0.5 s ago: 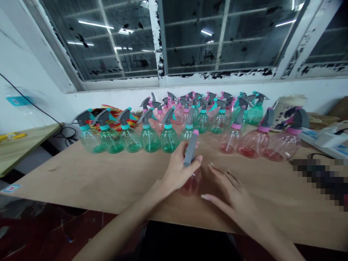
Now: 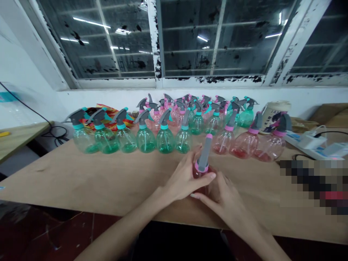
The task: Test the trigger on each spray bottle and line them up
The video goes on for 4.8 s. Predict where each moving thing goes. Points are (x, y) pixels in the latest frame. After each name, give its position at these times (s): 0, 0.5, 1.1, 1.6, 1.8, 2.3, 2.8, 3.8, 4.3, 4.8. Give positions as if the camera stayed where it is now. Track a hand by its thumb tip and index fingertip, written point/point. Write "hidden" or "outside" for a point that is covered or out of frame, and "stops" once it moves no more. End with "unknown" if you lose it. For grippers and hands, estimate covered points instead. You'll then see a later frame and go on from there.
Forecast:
pink spray bottle with grey trigger: (202, 172) (204, 149) (205, 139) (204, 137) stops
pink spray bottle with grey trigger: (226, 136) (226, 136) (226, 136) (226, 136) (226, 136) (226, 136) (224, 135) (220, 160) (182, 162) (181, 163)
left hand: (213, 176)/(206, 149) (176, 189)/(173, 172) (175, 187)/(173, 172) (176, 187)/(173, 171) (175, 187)/(173, 172) (176, 187)/(173, 171) (175, 187)/(173, 171) (171, 185)/(172, 170) (165, 182)/(165, 164) (172, 175)/(164, 150)
right hand: (198, 194)/(205, 169) (203, 163)/(212, 146) (202, 149)/(213, 136) (201, 146)/(213, 132) (208, 146)/(216, 135) (204, 146)/(213, 145) (219, 138)/(228, 137) (214, 163)/(226, 156) (174, 172)/(186, 157) (211, 192)/(216, 173)

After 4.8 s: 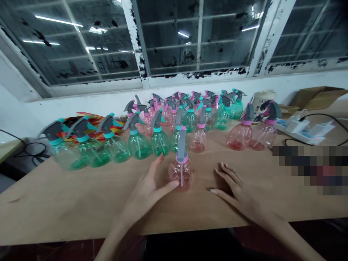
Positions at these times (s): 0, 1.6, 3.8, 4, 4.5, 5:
pink spray bottle with grey trigger: (181, 166) hidden (174, 169) stops
right hand: (214, 191)/(216, 170) (215, 192)/(217, 171) (207, 188)/(203, 168) stops

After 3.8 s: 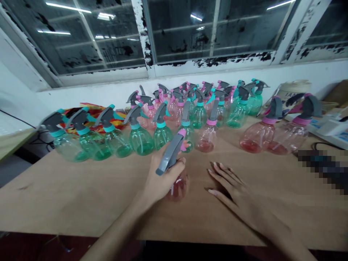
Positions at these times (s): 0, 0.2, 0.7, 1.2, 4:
left hand: (183, 159)/(188, 143) (182, 158)/(187, 143) (185, 156)/(186, 148) (182, 157)/(185, 149) (183, 158)/(181, 158)

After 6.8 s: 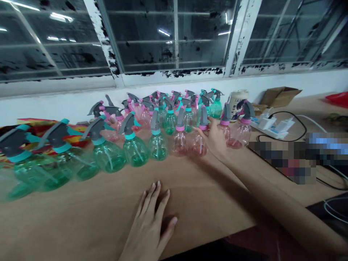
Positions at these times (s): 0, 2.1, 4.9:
pink spray bottle with grey trigger: (224, 128) (229, 154) hidden
left hand: (170, 217)/(169, 192) (166, 210)/(168, 184) unknown
right hand: (198, 128)/(207, 115) (221, 162)/(232, 149) (204, 198)/(202, 177)

